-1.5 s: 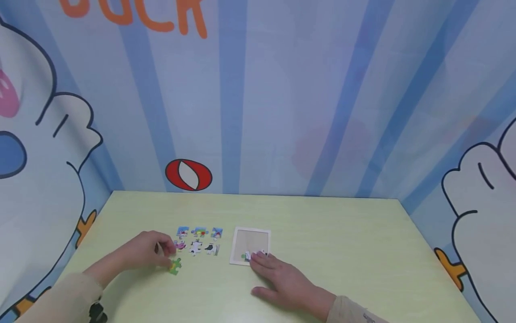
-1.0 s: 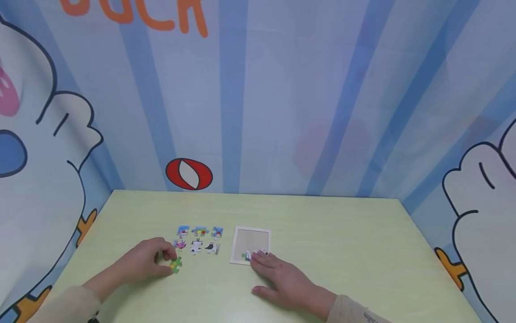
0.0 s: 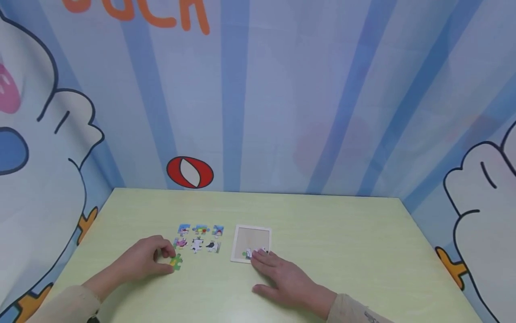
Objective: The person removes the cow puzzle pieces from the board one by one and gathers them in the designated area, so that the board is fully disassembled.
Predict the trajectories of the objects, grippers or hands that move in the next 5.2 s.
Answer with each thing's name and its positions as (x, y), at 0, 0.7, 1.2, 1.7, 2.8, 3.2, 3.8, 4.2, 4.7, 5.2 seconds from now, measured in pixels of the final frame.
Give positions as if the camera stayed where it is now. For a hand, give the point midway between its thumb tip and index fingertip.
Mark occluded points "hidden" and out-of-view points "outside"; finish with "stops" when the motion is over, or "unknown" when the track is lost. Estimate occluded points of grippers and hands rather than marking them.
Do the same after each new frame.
left hand: (181, 256) (189, 239) (212, 229) (226, 230) (246, 242) (248, 244) stops

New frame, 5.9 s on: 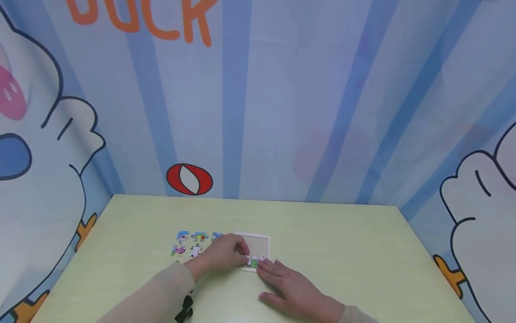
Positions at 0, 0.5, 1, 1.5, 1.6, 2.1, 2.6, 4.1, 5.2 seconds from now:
green edge puzzle piece with cow legs: (252, 263) (252, 263) (252, 263) (238, 259) (232, 260) (209, 260) (195, 266) stops
left hand: (249, 250) (248, 250) (249, 250) (236, 246) (230, 246) (210, 248) (197, 251) (186, 261) (195, 262)

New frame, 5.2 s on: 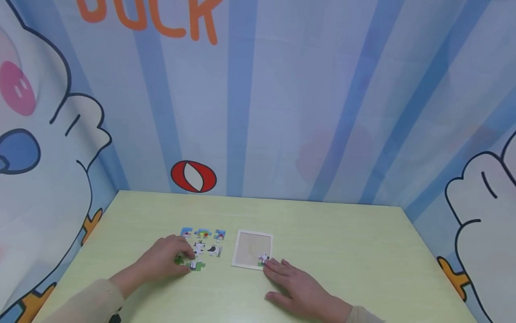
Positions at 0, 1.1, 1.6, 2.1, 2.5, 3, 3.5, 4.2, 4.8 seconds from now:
left hand: (198, 259) (197, 259) (222, 249) (247, 246) (257, 247) (260, 251) stops

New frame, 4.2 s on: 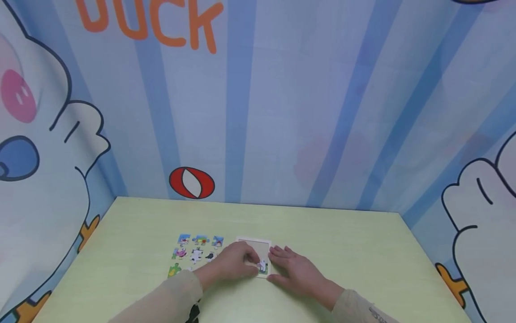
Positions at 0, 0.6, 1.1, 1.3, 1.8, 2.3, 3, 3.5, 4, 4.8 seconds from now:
white and green corner puzzle piece: (263, 267) (263, 267) (262, 261) (259, 258) (242, 254) (221, 258) (211, 272) stops
left hand: (258, 259) (260, 257) (258, 252) (256, 248) (240, 243) (221, 247) (212, 261) (210, 263) (214, 267) (213, 270)

